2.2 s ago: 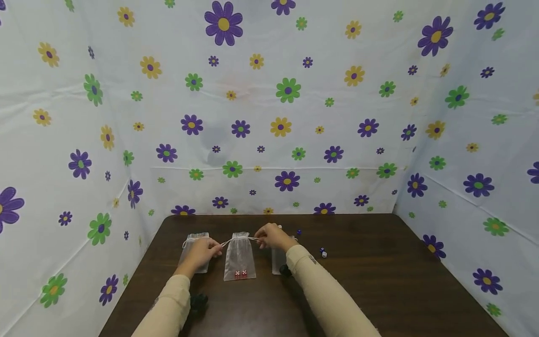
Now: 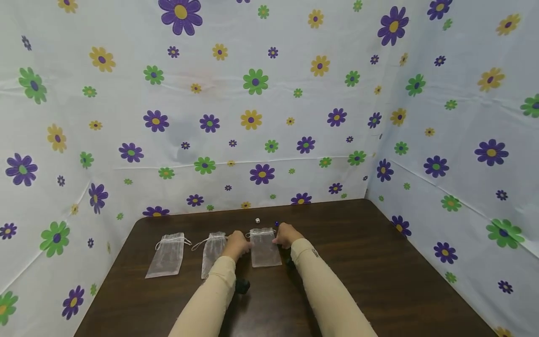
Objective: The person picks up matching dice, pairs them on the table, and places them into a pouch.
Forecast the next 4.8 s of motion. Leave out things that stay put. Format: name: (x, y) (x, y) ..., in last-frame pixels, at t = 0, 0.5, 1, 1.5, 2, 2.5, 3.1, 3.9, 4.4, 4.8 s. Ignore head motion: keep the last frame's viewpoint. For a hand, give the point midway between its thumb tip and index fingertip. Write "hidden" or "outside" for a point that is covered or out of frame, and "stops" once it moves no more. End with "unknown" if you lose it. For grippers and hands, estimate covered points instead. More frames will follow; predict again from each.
sheer white drawstring pouch: (264, 248) (264, 248) (263, 246) (262, 246) (263, 246) (262, 245) (263, 243) (261, 223) (262, 239) (262, 238)
left hand: (250, 249) (247, 248) (248, 251) (248, 252) (249, 252) (249, 252) (249, 247) (248, 228) (250, 247) (249, 243)
right hand: (275, 246) (275, 246) (276, 246) (276, 245) (277, 245) (277, 245) (274, 241) (271, 225) (273, 247) (272, 247)

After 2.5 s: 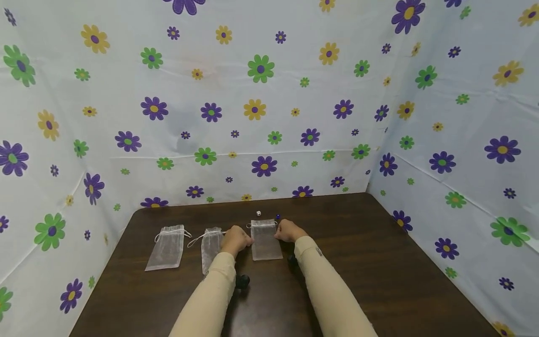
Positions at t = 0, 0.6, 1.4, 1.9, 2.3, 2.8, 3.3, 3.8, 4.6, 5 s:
sheer white drawstring pouch: (265, 241) (265, 238) (263, 218) (264, 234) stops
left hand: (250, 246) (251, 242) (250, 222) (252, 242) (251, 237) (258, 237) stops
right hand: (279, 240) (276, 235) (274, 220) (276, 242) (274, 242) (274, 242) (274, 245) (287, 229) (301, 238) (299, 239)

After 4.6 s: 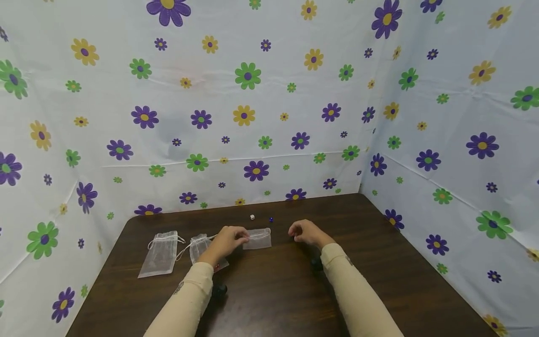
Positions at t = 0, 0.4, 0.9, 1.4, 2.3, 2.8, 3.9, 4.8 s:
white die: (252, 216) (252, 216) (252, 216) (252, 216) (252, 216) (252, 216) (251, 217) (264, 213)
right hand: (293, 240) (292, 241) (281, 241) (277, 239) (259, 214) (249, 212) (248, 219) (261, 214)

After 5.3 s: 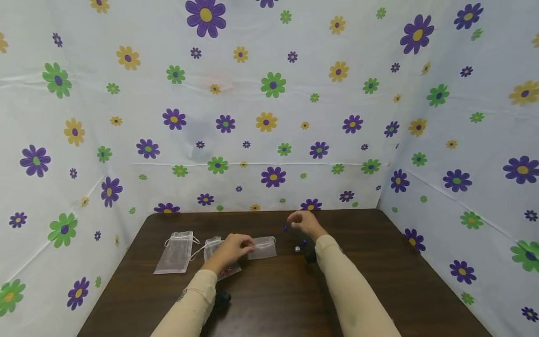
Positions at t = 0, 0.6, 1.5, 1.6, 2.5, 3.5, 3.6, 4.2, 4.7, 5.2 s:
white die: (293, 225) (301, 241) (296, 250) (296, 250) (295, 250) (290, 238) (288, 234) (273, 217) (268, 228) (269, 255)
right hand: (290, 226) (297, 243) (297, 252) (296, 252) (291, 252) (286, 239) (284, 235) (268, 217) (261, 224) (268, 221)

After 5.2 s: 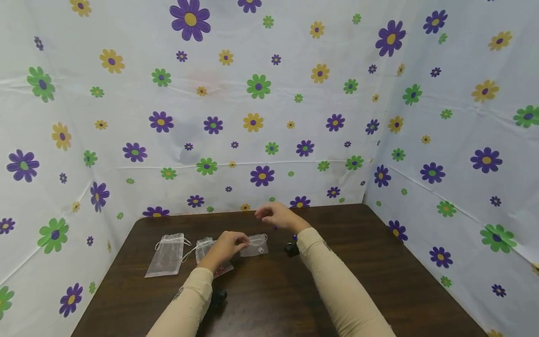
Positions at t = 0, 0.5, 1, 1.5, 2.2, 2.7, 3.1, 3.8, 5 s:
white die: (289, 245) (289, 245) (289, 245) (288, 244) (260, 221) (253, 220) (253, 253) (252, 252) (249, 256)
left hand: (247, 247) (247, 248) (246, 249) (246, 249) (246, 250) (247, 249) (246, 249) (242, 248) (237, 225)
right hand: (258, 219) (280, 235) (286, 247) (284, 245) (255, 222) (247, 220) (247, 223) (257, 245) (256, 224)

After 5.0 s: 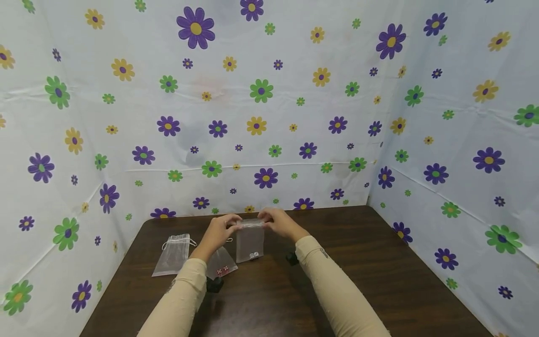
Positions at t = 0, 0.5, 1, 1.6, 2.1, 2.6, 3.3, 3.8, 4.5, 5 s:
left hand: (240, 226) (235, 228) (232, 231) (231, 231) (227, 233) (225, 232) (219, 225) (194, 227) (154, 252) (156, 255)
right hand: (259, 224) (261, 227) (264, 227) (269, 226) (270, 225) (268, 225) (271, 222) (252, 226) (188, 246) (180, 251)

